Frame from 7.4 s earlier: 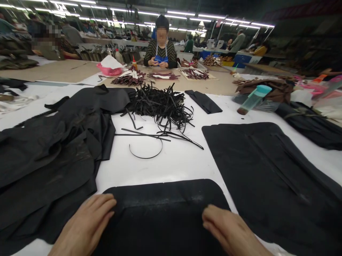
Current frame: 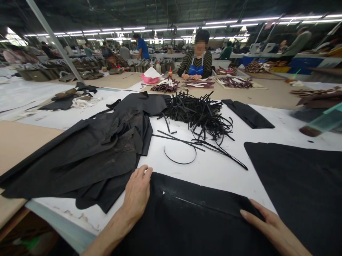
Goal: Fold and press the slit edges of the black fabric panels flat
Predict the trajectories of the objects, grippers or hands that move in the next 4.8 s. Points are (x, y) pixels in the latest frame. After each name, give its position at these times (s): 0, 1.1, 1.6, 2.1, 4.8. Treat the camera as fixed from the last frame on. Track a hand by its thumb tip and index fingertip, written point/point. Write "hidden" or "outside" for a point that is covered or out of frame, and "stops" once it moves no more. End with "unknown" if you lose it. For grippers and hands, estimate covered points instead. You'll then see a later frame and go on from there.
black fabric panel with slit: (190, 224) (188, 218) (196, 235) stops
thin black strip: (182, 164) (182, 164) (182, 164) (174, 166) (200, 210)
right hand: (242, 208)/(238, 198) (269, 223)/(262, 225) (211, 162)/(204, 160) unknown

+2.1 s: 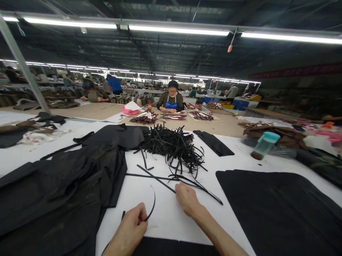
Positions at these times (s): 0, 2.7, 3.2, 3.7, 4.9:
thin black strip: (148, 217) outside stops
left hand: (141, 226)/(145, 223) outside outside outside outside

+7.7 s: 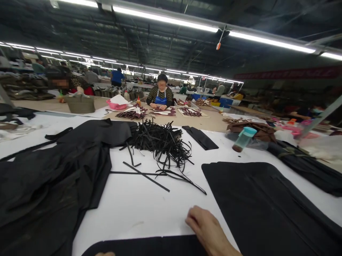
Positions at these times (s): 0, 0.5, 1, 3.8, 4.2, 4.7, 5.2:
thin black strip: (146, 176) (153, 200) (165, 244) outside outside outside outside

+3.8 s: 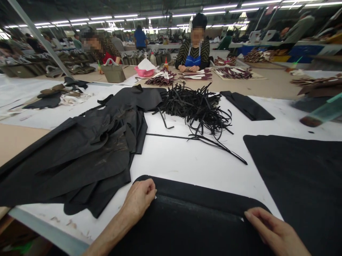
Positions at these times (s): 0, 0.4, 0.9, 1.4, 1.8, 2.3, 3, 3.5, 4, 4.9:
thin black strip: (199, 204) (197, 201) (206, 205) (204, 204) (205, 205) (189, 201) hidden hidden hidden hidden
left hand: (152, 191)/(153, 196) (152, 191)/(157, 190) (151, 202)/(171, 196) unknown
right hand: (247, 213)/(247, 223) (247, 213)/(249, 224) (250, 213)/(255, 227) (249, 214)/(255, 224) (250, 220)/(237, 209) (215, 225)/(200, 203) (216, 227)/(202, 206) (235, 233)/(217, 210) (260, 242)/(233, 213) (266, 235)/(243, 214)

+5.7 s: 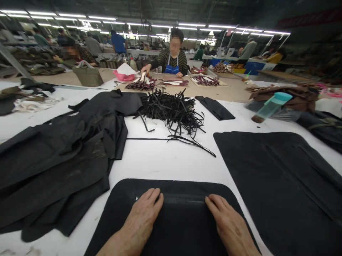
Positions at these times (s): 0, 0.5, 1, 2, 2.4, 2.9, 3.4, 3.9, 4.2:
black fabric panel with slit: (176, 224) (176, 224) (177, 224) (195, 237) (159, 224) (164, 231) (160, 233) (163, 227) (165, 225)
left hand: (147, 208)/(163, 197) (173, 237)/(180, 225) (166, 238)/(180, 225) (189, 211)/(193, 214) (189, 213)/(192, 216) (138, 206)/(141, 212) (138, 204)/(146, 208) (155, 203)/(161, 210) (156, 205)/(161, 211)
right hand: (221, 213)/(204, 199) (181, 188)/(175, 181) (187, 188)/(188, 193) (198, 187)/(196, 189) (210, 211)/(198, 207) (208, 210)/(202, 214) (181, 211)/(176, 214) (176, 208)/(171, 211) (176, 206)/(171, 211)

